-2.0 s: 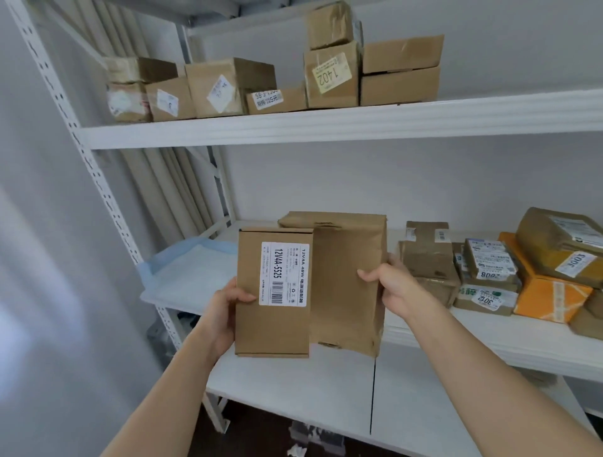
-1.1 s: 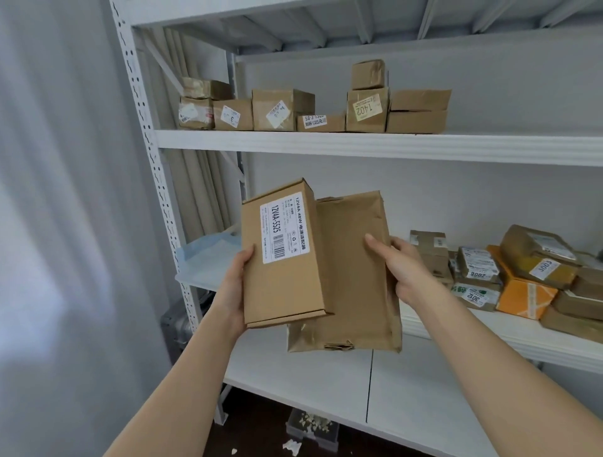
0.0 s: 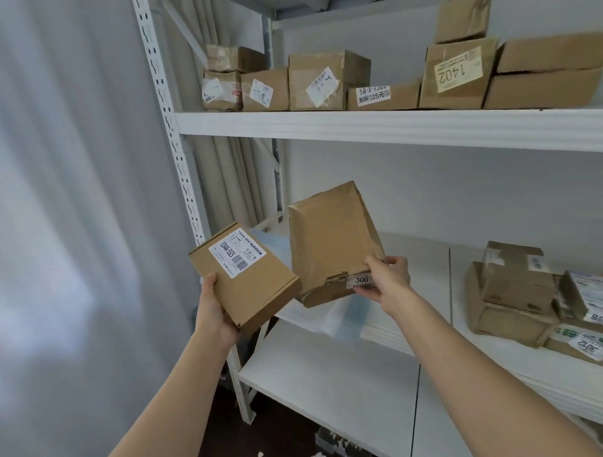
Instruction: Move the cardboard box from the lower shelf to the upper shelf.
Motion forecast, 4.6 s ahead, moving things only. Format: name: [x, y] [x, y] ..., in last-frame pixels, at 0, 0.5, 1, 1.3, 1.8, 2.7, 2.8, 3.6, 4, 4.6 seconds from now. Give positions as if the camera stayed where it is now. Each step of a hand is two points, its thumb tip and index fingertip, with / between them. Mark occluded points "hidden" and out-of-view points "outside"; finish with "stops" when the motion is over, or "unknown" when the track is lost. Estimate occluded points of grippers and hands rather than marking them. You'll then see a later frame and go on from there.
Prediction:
flat cardboard box with 12V4A label: [245, 277] [240, 241] [235, 250] [234, 246] [257, 235] [304, 183] [321, 160] outside outside [589, 4]
wide flat cardboard box with 300 sticker: [334, 244] [300, 220] [281, 237] [280, 247] [265, 243] stops
left hand: [220, 270]/[234, 274] [219, 236]/[229, 241] [217, 246]/[227, 255] [217, 241]/[227, 248] [241, 229]/[247, 240] [274, 268]/[288, 238] [281, 264]/[295, 232] [466, 152]/[495, 72] [523, 101]/[535, 17] [510, 98]/[518, 26]
right hand: [363, 261]/[378, 260] [330, 209]/[333, 220] [309, 222]/[313, 230] [304, 231]/[307, 237] [299, 221]/[303, 226] [345, 227]/[343, 199] [358, 220]/[360, 188] outside outside outside/[602, 7]

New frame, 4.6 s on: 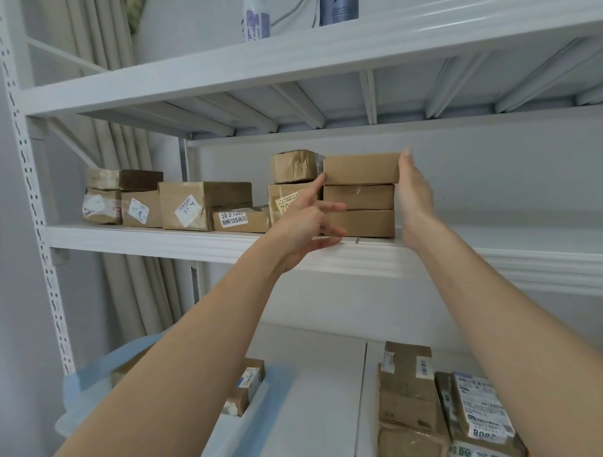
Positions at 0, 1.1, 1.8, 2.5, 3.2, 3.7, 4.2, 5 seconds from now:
small narrow box with blue-white label: [243, 386] [243, 386] [243, 386] [239, 385] [218, 339] [190, 354] [190, 358] [189, 360]
left hand: [324, 234]/[324, 177] [294, 266]/[315, 235] [216, 353]/[225, 341] [220, 371]/[222, 372] [204, 339]/[208, 350] [173, 357]/[178, 359] [194, 334]/[195, 329] [372, 364]/[371, 376]
right hand: [404, 145]/[388, 164] [399, 213]/[395, 207] [282, 351]/[273, 348] [245, 381]/[247, 388] [219, 339]/[224, 337] [189, 362]/[188, 366] [234, 355]/[234, 360] [422, 378]/[440, 376]

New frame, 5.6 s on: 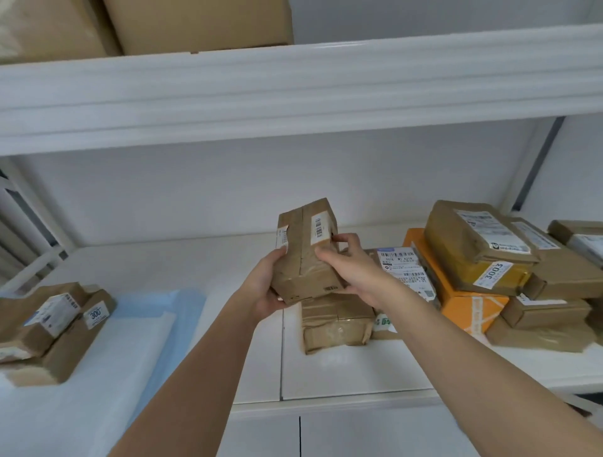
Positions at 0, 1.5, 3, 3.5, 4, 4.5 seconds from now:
cardboard box with two white labels: [307, 251] [229, 304] [214, 339] [136, 418] hidden hidden
plain taped cardboard box: [337, 322] [297, 297] [368, 299] [448, 405] outside outside
left hand: [288, 249]/[299, 258] [220, 300]/[214, 307] [157, 421]/[201, 388] outside unknown
right hand: [314, 250]/[328, 239] [297, 293]/[314, 296] [462, 380]/[398, 361] unknown

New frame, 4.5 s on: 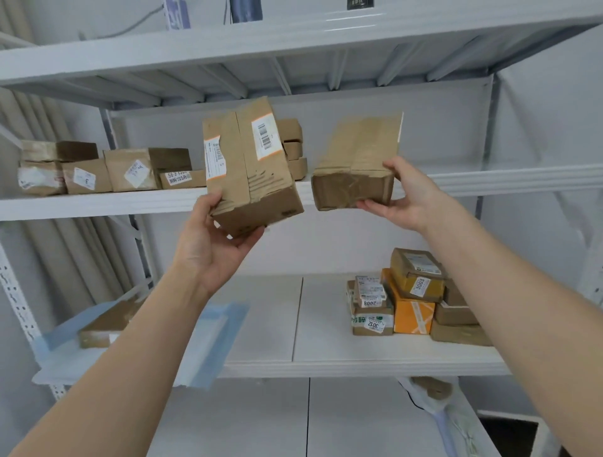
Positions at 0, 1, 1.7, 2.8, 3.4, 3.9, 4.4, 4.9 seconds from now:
cardboard box with two white labels: [250, 168] [333, 109] [328, 120] [328, 127] [328, 127] [328, 127] [328, 127] hidden
plain taped cardboard box: [357, 164] [331, 161] stops
small box with 2008 shipping label: [370, 292] [370, 292] [370, 292] [370, 292] [369, 291] [367, 294] [356, 278] [327, 302]
left hand: [228, 190]/[241, 191] [317, 104]/[320, 116] [313, 129]/[305, 131] [323, 230]/[324, 233] [342, 290]/[338, 282] [357, 286]/[361, 297] [352, 275]/[358, 283] [327, 304]/[327, 311]
right hand: [378, 162]/[374, 170] [385, 107]/[375, 105] [355, 129]/[354, 115] [379, 214]/[372, 211] [375, 285]/[375, 283] [370, 294]/[367, 289] [364, 276]/[367, 270] [364, 295]/[369, 291]

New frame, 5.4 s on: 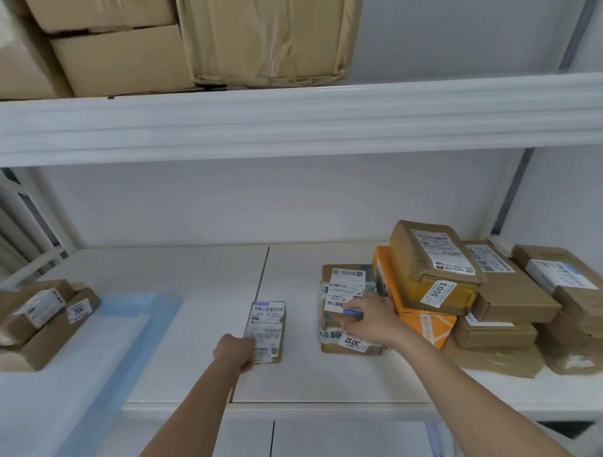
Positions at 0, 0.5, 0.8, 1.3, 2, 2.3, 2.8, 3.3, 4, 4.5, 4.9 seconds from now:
small box with 2008 shipping label: [265, 332] [260, 335] [260, 335] [260, 335] [260, 335] [260, 335] [260, 335] [260, 335] [260, 335] [268, 331] [296, 320]
green-printed box with 3012 sticker: [350, 309] [342, 307] [328, 295] [294, 269] [157, 310] [95, 327] [67, 332] [78, 337] [85, 334] stops
left hand: [249, 342]/[244, 351] [315, 311]/[318, 322] [311, 294]/[306, 304] [264, 262]/[268, 278] [108, 302]/[134, 313] [35, 309]/[70, 323] outside/[17, 348] [15, 346]/[11, 350] [150, 293]/[151, 300] [253, 334]/[256, 342] [287, 316]/[293, 313]
right hand: [341, 316]/[342, 303] [348, 323]/[364, 307] [341, 295]/[355, 290] [316, 255]/[305, 267] [159, 289]/[161, 304] [107, 292]/[105, 307] [77, 303]/[86, 309] [89, 315]/[80, 312] [208, 288]/[208, 290] [299, 322]/[305, 324] [380, 255]/[376, 237]

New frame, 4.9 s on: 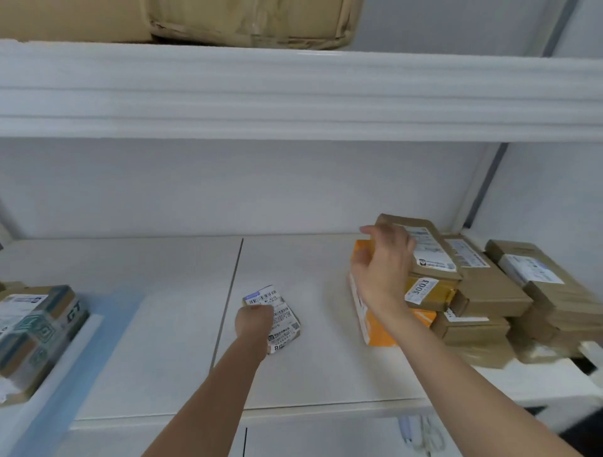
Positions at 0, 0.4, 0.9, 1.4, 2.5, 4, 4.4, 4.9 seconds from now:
yellow-taped box with 3003 sticker: [421, 261] [407, 260] [346, 226] [274, 266] outside outside stops
left hand: [264, 316]/[270, 313] [329, 293]/[330, 296] [297, 272]/[304, 276] [214, 267]/[222, 275] outside outside outside [95, 295]/[93, 294]
right hand: [365, 252]/[361, 233] [391, 264]/[418, 243] [369, 221]/[355, 231] [289, 252]/[288, 260] outside outside outside [168, 264]/[171, 255]

